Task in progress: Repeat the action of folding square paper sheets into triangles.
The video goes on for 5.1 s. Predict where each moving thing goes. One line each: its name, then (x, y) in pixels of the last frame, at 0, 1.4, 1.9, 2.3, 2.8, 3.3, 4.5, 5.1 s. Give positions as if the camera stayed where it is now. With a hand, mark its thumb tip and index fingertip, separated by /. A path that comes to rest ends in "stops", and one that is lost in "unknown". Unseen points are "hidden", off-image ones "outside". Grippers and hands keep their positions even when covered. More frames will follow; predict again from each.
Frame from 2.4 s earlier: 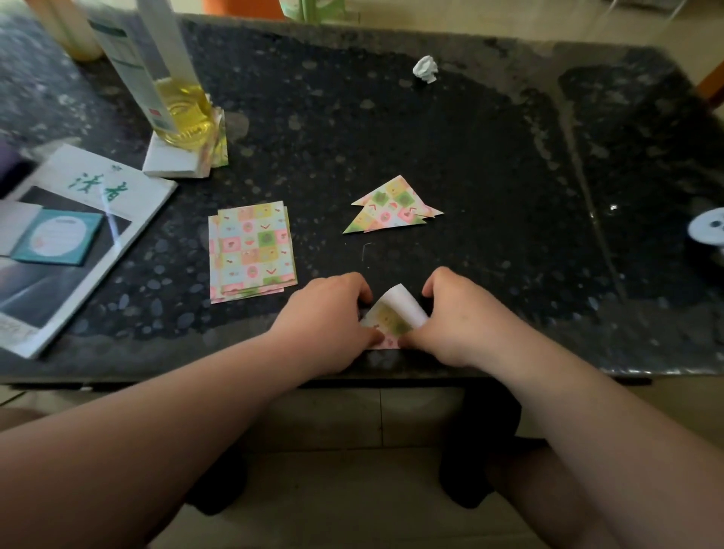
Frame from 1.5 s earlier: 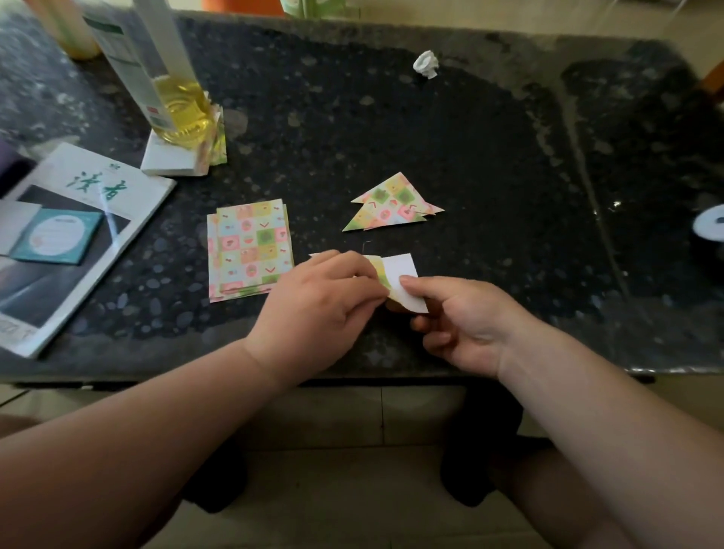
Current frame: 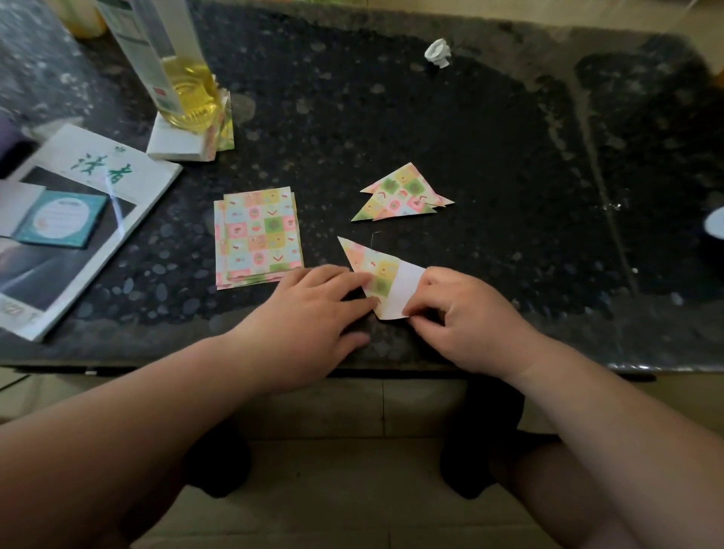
left hand: (372, 329)/(386, 292) (359, 364)/(387, 302) (371, 376)/(391, 306) (371, 377)/(390, 307) (368, 377)/(389, 309) (371, 379)/(391, 302) (362, 372)/(389, 305) (365, 373)/(392, 304)
right hand: (409, 317)/(403, 317) (395, 302)/(399, 308) stops

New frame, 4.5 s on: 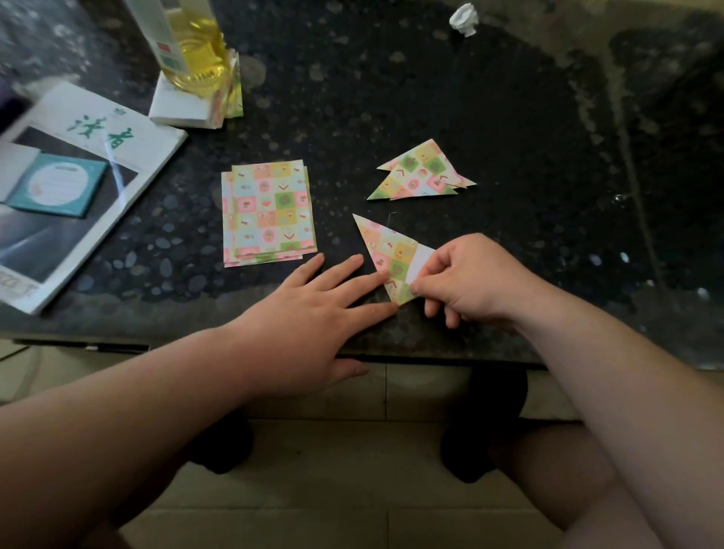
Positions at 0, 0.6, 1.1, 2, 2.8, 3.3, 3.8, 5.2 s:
left hand: (376, 359)/(406, 290) (379, 360)/(409, 289) (382, 361)/(409, 289) (407, 356)/(411, 278) (409, 361)/(410, 282) (413, 358)/(401, 292) (421, 368)/(421, 282) (388, 283)/(385, 252)
right hand: (415, 285)/(417, 292) (413, 283)/(414, 291) (414, 284)/(415, 292) (417, 284)/(417, 291) (416, 282)/(417, 292) (412, 282)/(416, 292) (412, 282)/(418, 282) (410, 284)/(436, 265)

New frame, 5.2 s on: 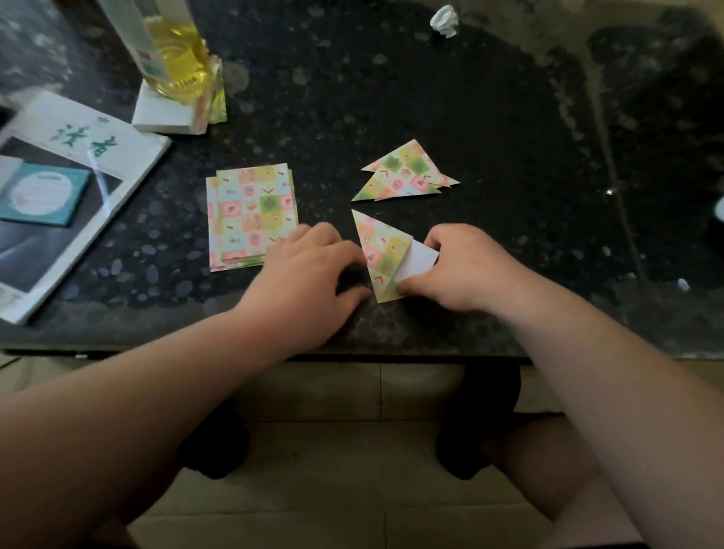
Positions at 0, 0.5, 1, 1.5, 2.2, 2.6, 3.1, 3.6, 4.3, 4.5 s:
pastel patterned origami paper: (389, 258) (392, 214) (396, 259) (393, 277) stops
left hand: (373, 282)/(370, 252) (365, 233)/(363, 229) (359, 258)/(362, 251) (348, 289)/(357, 286) (357, 283)/(355, 291) (359, 285)/(354, 283) (412, 390)/(391, 292) (413, 394)/(398, 303) (412, 383)/(387, 285) (414, 375)/(387, 282)
right hand: (396, 283)/(421, 264) (395, 243)/(406, 241) (405, 248)/(422, 221) (408, 277)/(410, 272) (397, 284)/(403, 285) (393, 272)/(405, 276) (393, 274)/(405, 278) (394, 268)/(400, 265) stops

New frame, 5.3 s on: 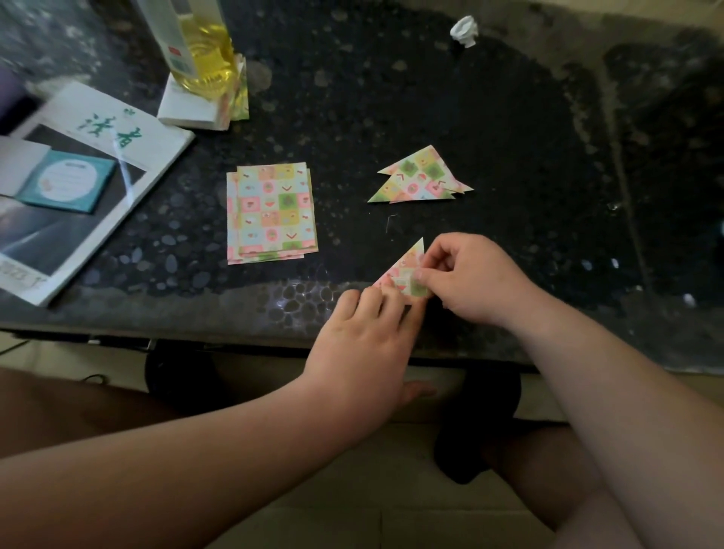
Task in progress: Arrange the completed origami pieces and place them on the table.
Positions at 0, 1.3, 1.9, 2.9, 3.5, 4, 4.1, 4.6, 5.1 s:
pastel patterned origami paper: (405, 275) (401, 281) (419, 264) (419, 249) (429, 249) (440, 232) (441, 230) (387, 221) (384, 206)
left hand: (421, 389)/(401, 297) (382, 320)/(371, 259) (426, 279)/(407, 289) (399, 272)/(387, 241) (422, 282)/(421, 297) (435, 261)/(423, 297) (433, 264)/(421, 301) (398, 259)/(417, 281) (411, 251)/(436, 266)
right hand: (416, 269)/(422, 272) (410, 287)/(438, 277) (432, 292)/(436, 293) (423, 282)/(420, 266) (427, 278)/(438, 291) (433, 262)/(425, 274) (432, 261)/(434, 272) (430, 256)/(432, 293) (401, 263)/(389, 290)

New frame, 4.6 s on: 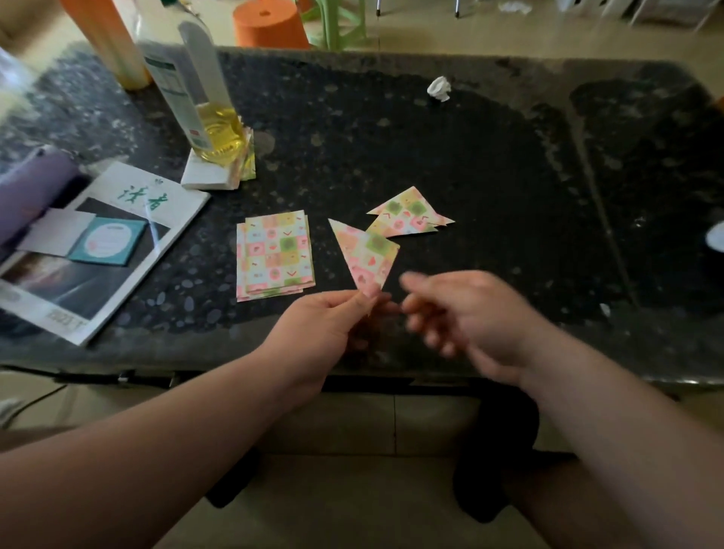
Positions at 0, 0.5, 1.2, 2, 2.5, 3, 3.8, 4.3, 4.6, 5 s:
pastel patterned origami paper: (366, 254) (362, 242) (362, 245) (362, 249) (366, 221) (372, 233) (363, 200) (363, 208) (369, 200) (368, 197)
left hand: (377, 286)/(397, 304) (387, 278)/(410, 290) (359, 247)/(362, 260) (329, 229)/(325, 234) (323, 187)/(346, 212) (361, 243)/(357, 220) (340, 192)/(364, 196) (328, 209)/(354, 192) (345, 233)/(359, 188) (338, 196)/(354, 189)
right hand: (405, 281)/(410, 314) (381, 290)/(373, 314) (377, 285)/(373, 315) (377, 278)/(383, 316) (378, 256)/(378, 293) (398, 229)/(425, 166) (384, 224)/(384, 209) (400, 248)/(362, 234) (411, 219)/(369, 194) (403, 244)/(367, 202)

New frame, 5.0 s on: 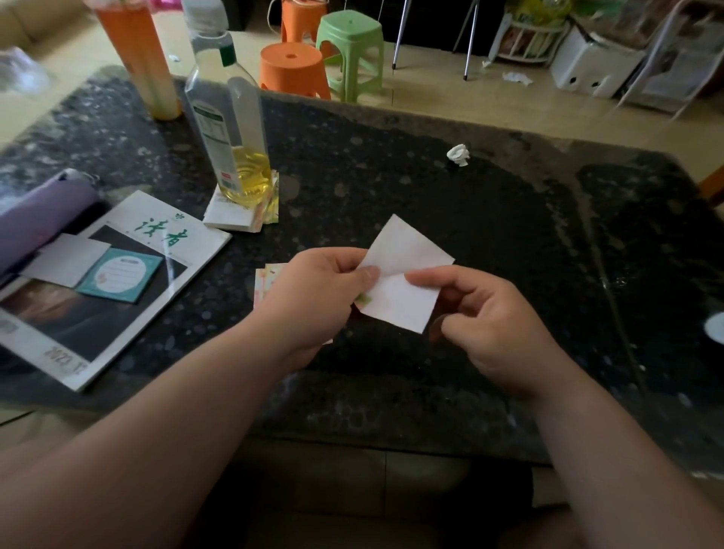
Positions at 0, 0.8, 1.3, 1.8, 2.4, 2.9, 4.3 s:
pastel patterned origami paper: (404, 272) (411, 253) (413, 257) (419, 263) (428, 274) (412, 312) (414, 350)
left hand: (374, 266)/(390, 260) (399, 261)/(405, 271) (390, 275)/(360, 252) (381, 282)/(383, 276) (393, 292)/(396, 277) (387, 322)/(385, 318) (440, 439)/(401, 361)
right hand: (434, 321)/(406, 279) (433, 270)/(428, 287) (423, 277)/(443, 264) (424, 278)/(438, 270) (440, 277)/(445, 266) (417, 312)/(419, 323) (405, 372)/(374, 345)

